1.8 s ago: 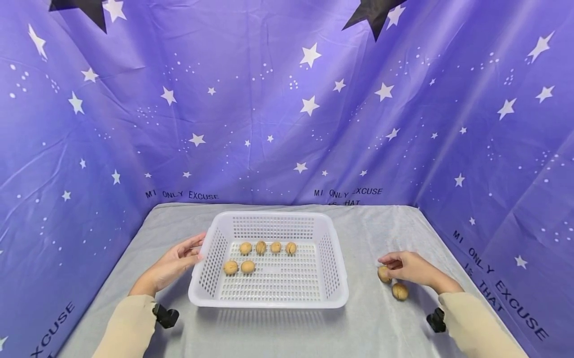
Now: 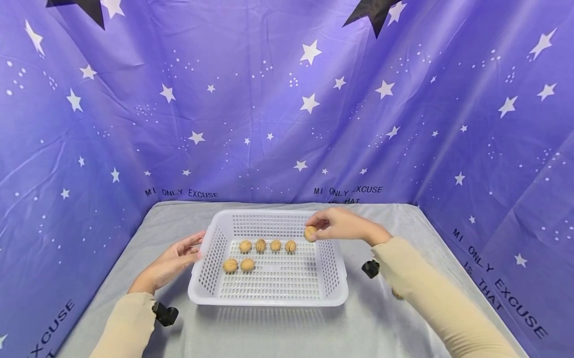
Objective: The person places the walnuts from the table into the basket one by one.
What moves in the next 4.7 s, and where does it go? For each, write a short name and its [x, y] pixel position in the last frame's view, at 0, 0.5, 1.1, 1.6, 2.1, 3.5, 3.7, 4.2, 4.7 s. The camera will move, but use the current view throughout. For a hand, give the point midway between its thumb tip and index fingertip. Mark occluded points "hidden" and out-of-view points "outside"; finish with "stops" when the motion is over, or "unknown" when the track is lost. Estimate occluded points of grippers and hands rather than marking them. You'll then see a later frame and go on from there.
light brown walnut: [311, 234] [273, 250] [264, 263] stops
light brown walnut: [398, 266] [398, 266] [398, 266] [398, 266] [398, 266] [398, 266] [398, 266] [399, 264] [394, 254]
right hand: [313, 234] [275, 251] [264, 265] [265, 263] [273, 252] [392, 248] [398, 258] [404, 264] [397, 253]

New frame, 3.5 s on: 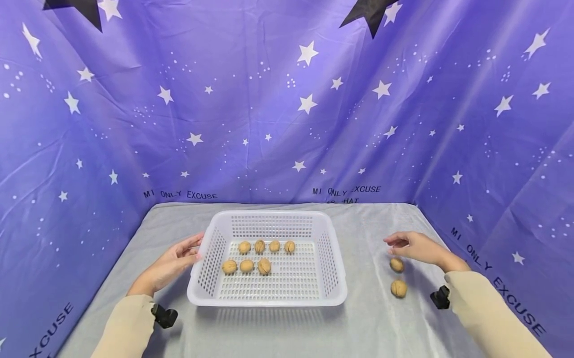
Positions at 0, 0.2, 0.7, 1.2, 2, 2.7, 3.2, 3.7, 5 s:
light brown walnut: [396, 265] [396, 265] [398, 263] [392, 254] [344, 226] [290, 241] [280, 260] [280, 265] [281, 266]
right hand: [391, 247] [396, 257] [403, 263] [396, 252] [347, 226] [292, 242] [282, 263] [282, 267] [347, 237]

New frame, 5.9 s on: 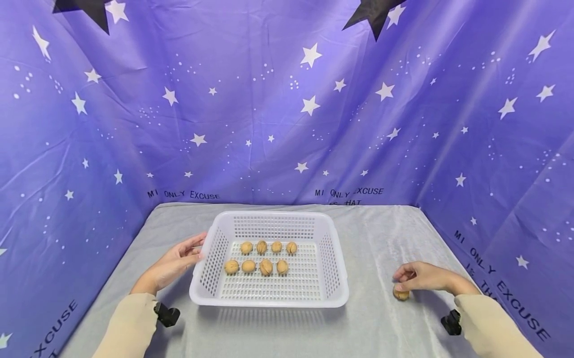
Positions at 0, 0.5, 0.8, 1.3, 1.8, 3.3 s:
light brown walnut: [401, 292] [400, 291] [396, 285] [368, 250] [333, 233] [295, 263]
right hand: [402, 286] [402, 290] [399, 284] [371, 250] [335, 233] [297, 264]

